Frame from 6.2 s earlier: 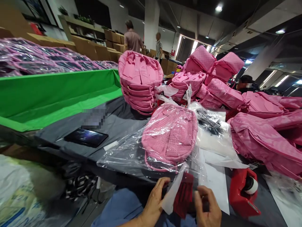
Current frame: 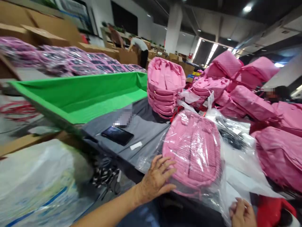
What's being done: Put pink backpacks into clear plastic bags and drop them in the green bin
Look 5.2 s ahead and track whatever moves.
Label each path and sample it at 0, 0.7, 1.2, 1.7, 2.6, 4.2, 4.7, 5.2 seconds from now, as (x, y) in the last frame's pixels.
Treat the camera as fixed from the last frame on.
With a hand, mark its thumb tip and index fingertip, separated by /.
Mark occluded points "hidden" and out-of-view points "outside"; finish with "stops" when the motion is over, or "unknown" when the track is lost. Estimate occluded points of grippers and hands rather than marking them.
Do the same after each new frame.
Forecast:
left hand: (173, 182)/(174, 168) (183, 169)/(179, 173) (183, 168)/(179, 172) (185, 169)/(177, 172) (184, 167)/(179, 171) stops
right hand: (239, 199)/(237, 201) (246, 204)/(239, 205) outside outside (211, 202)/(217, 212) unknown

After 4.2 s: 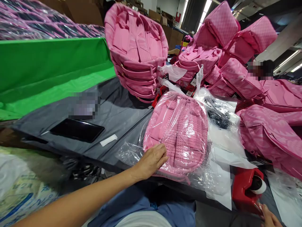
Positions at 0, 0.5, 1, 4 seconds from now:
clear plastic bag: (175, 140) (175, 140) (175, 138) (181, 136)
left hand: (168, 155)/(164, 160) (168, 156)/(163, 160) (168, 156)/(163, 159) (150, 146)/(148, 149)

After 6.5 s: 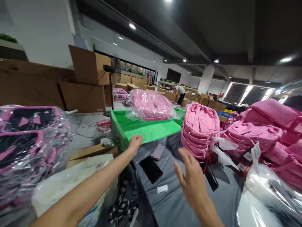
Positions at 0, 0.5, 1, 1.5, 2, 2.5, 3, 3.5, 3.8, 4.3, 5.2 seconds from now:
smartphone with lit screen: (159, 150) (159, 150) outside outside outside outside outside outside outside outside outside
left hand: (150, 130)/(150, 132) (162, 156)/(157, 148) outside/(194, 202) outside outside outside outside outside outside outside outside

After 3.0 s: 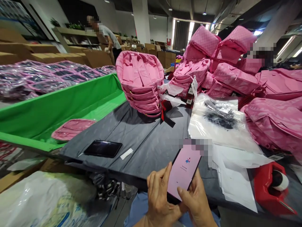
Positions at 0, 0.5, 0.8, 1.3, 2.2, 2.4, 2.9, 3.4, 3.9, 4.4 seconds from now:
left hand: (183, 188)/(169, 163) (181, 187)/(170, 165) (182, 188)/(170, 166) (182, 185)/(170, 164) (181, 184)/(166, 163) (179, 181)/(167, 162) (178, 182)/(166, 163) (179, 187)/(168, 166) (182, 194)/(166, 170) (182, 187)/(164, 163)
right hand: (179, 185)/(185, 162) (178, 183)/(184, 165) (178, 184)/(184, 167) (187, 183)/(186, 162) (187, 185)/(183, 165) (190, 181)/(183, 165) (186, 184)/(183, 164) (189, 181)/(182, 165) (173, 186)/(182, 165) (179, 186)/(187, 162)

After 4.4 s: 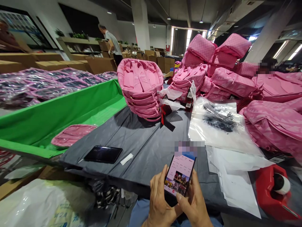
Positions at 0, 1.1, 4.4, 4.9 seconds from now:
smartphone with lit screen: (179, 176) (179, 180) (130, 135) (130, 135)
left hand: (183, 192)/(164, 168) (183, 197)/(164, 174) unknown
right hand: (179, 191)/(187, 167) (184, 186)/(183, 169) unknown

